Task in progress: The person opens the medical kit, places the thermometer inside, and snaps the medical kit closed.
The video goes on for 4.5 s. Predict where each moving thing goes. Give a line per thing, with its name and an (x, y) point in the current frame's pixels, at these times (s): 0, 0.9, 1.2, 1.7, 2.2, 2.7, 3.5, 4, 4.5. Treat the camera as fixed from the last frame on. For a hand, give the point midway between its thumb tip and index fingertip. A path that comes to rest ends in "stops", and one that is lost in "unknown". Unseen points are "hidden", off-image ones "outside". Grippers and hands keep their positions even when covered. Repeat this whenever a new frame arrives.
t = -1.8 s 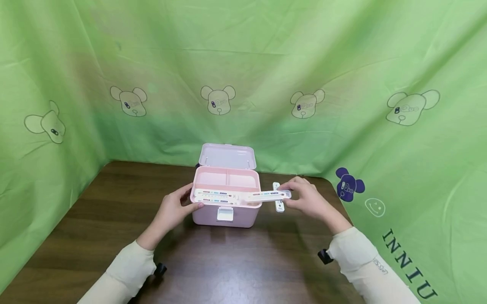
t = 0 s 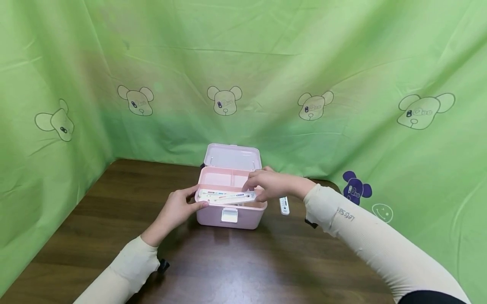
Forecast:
thermometer in white case: (234, 198) (221, 200) stops
right hand: (263, 196) (253, 200) (251, 201) (254, 193) (271, 182) (290, 184) (298, 202) (296, 207) (298, 209)

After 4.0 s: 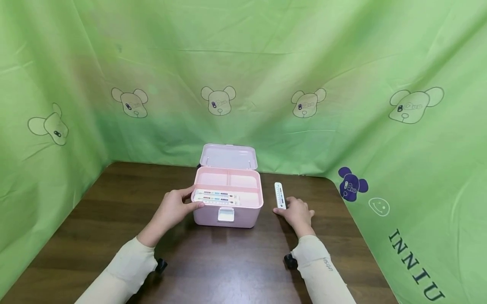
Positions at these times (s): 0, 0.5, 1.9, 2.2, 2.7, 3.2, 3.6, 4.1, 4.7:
thermometer in white case: (280, 197) (280, 195) (286, 186) (285, 183) (280, 179) (271, 180) (262, 185) (255, 189) (249, 190)
right hand: (293, 205) (294, 206) (308, 193) (310, 189) (306, 182) (298, 180) (288, 184) (281, 186) (277, 187)

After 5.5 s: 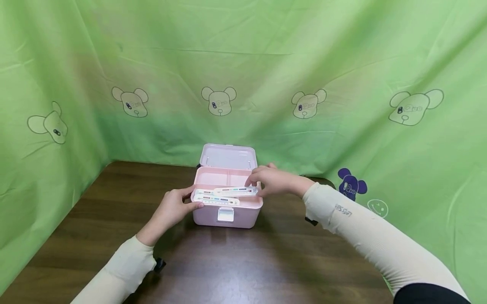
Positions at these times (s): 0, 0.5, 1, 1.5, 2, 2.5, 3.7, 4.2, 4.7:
thermometer in white case: (236, 192) (229, 192) (223, 192) (219, 193) stops
left hand: (214, 194) (214, 194) (213, 194) (214, 194) (213, 194) (211, 192) (214, 164) stops
right hand: (265, 192) (261, 192) (252, 194) (249, 194) (247, 194) (253, 189) (269, 169) stops

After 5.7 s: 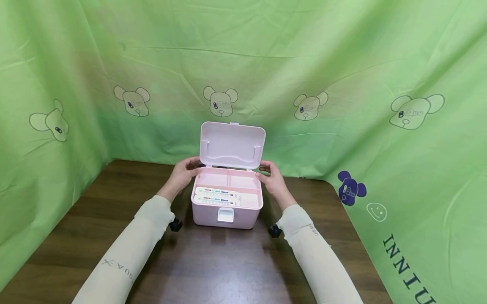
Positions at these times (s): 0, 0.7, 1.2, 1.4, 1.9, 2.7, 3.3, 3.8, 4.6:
pink medical kit box: (227, 200) (227, 200) (227, 200) (226, 200) (227, 199) (226, 200) (226, 199) (227, 195) (229, 186)
left hand: (214, 163) (214, 164) (210, 161) (212, 161) (212, 160) (212, 169) (212, 178) (213, 183) (217, 180)
right hand: (271, 168) (271, 170) (275, 169) (277, 168) (276, 167) (274, 176) (272, 186) stops

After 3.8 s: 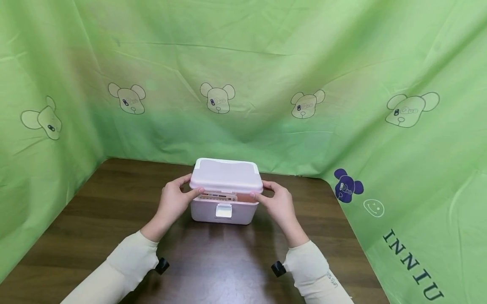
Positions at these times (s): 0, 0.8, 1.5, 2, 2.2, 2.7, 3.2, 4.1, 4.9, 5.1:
pink medical kit box: (224, 193) (227, 184) stops
right hand: (269, 187) (267, 185) (268, 185) (270, 186) (271, 190) (240, 200) (239, 198) (239, 189) (238, 193) (238, 194)

